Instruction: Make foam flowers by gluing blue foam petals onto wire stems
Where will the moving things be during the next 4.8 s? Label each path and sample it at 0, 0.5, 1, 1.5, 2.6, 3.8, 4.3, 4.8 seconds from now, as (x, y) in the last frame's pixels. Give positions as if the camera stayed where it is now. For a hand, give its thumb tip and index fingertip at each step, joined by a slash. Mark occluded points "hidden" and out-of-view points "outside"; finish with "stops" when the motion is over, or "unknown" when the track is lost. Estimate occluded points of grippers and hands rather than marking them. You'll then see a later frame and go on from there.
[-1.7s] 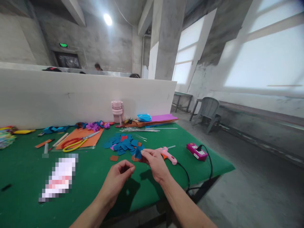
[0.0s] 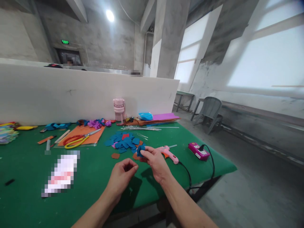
wire stem with blue foam bud: (140, 154) (139, 155) (139, 155) (131, 160) (130, 159) (127, 160) stops
left hand: (140, 166)/(137, 170) (139, 166)/(137, 169) (133, 157)/(134, 160) (129, 157)/(132, 158) (128, 154)/(128, 158) (128, 154)/(126, 157) (130, 155)/(130, 158) (130, 155)/(126, 162)
right hand: (141, 151)/(138, 151) (137, 159)/(136, 149) (138, 156)/(139, 146) (130, 164)/(133, 155) (128, 161)/(132, 159) (130, 162)/(131, 163) stops

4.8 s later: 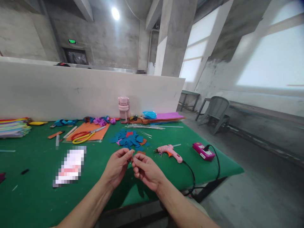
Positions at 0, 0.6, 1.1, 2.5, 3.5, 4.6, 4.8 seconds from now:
wire stem with blue foam bud: (133, 156) (127, 155) (112, 145) (91, 150) (123, 164) (124, 161) (125, 164)
left hand: (135, 151)/(131, 158) (130, 151)/(124, 156) (117, 143)/(110, 150) (92, 142)/(89, 145) (122, 160)/(125, 155) (125, 155)/(127, 156) (126, 158)/(129, 159)
right hand: (134, 158)/(135, 160) (135, 157)/(128, 163) (169, 138)/(169, 135) outside (121, 168)/(124, 171) (122, 168)/(126, 172) (123, 166)/(126, 171)

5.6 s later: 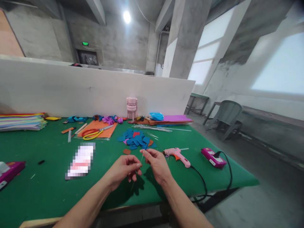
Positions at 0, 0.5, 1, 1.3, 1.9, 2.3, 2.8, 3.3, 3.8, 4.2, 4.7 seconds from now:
wire stem with blue foam bud: (141, 160) (143, 157) (146, 157) (146, 158) (147, 157) (141, 158) (139, 162) (140, 161) (137, 160) (133, 158) (131, 159)
left hand: (143, 163)/(141, 167) (144, 163)/(141, 166) (147, 166)/(143, 169) (147, 167)/(145, 169) (147, 166)/(145, 168) (135, 155)/(137, 153) (140, 161)/(143, 159) (142, 162)/(144, 160) (139, 157)/(137, 161) (131, 149)/(135, 151) (132, 151)/(134, 154)
right hand: (143, 152)/(140, 153) (140, 157)/(138, 158) (145, 152)/(143, 155) (146, 152)/(143, 155) (146, 153)/(142, 152) (142, 161)/(141, 149) (142, 164)/(136, 157) (143, 162)/(138, 157) (137, 163)/(137, 166) (134, 166)/(134, 170) (131, 169)/(130, 174)

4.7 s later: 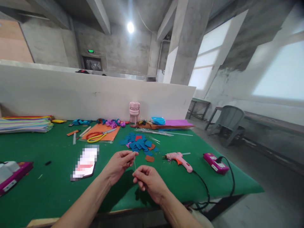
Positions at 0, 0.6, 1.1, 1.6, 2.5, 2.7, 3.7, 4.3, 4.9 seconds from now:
wire stem with blue foam bud: (134, 161) (134, 162) (134, 163) (136, 159) (145, 164) (154, 165) (158, 168) (156, 155) (147, 164)
left hand: (136, 154)/(138, 156) (135, 153)/(133, 158) (136, 154)/(138, 156) (133, 150)/(138, 154) (149, 169)/(148, 175) (155, 178)/(155, 187) (147, 180)/(150, 167) outside (144, 167)/(143, 166)
right hand: (135, 171)/(134, 176) (135, 171)/(135, 174) (134, 171)/(135, 175) (137, 169)/(136, 172) (148, 157)/(145, 157) (156, 154)/(156, 156) (162, 152)/(162, 153) (156, 155)/(155, 158) (147, 165)/(145, 166)

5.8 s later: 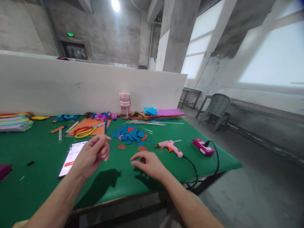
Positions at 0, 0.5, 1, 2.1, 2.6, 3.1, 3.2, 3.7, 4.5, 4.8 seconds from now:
wire stem with blue foam bud: (105, 136) (112, 139) (123, 147) (130, 160) (128, 150) stops
blue foam petal: hidden hidden (132, 156) (127, 167) stops
pink hot glue gun: (170, 147) (170, 147) (170, 147) (169, 147) (150, 147) (146, 151) (145, 154) (141, 158) stops
left hand: (108, 138)/(110, 141) (112, 137)/(113, 142) (124, 145)/(125, 149) (127, 162)/(126, 164) (125, 162)/(125, 163) stops
right hand: (135, 162)/(133, 160) (131, 143)/(129, 145) (133, 155)/(135, 155) (173, 151)/(175, 152) (154, 156)/(152, 148) (146, 156)/(145, 154) (146, 158)/(143, 153) (141, 162)/(138, 156) (141, 163)/(137, 153) (141, 163)/(137, 153)

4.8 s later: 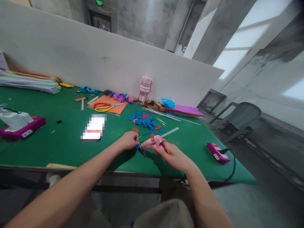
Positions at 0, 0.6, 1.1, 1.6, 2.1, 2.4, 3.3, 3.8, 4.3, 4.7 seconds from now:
right hand: (157, 147)/(152, 138) (157, 147)/(152, 138) (157, 146)/(153, 138) (158, 146)/(154, 140) (159, 145)/(155, 144) (160, 145)/(155, 142) (161, 145)/(156, 141) (159, 146)/(155, 141) stops

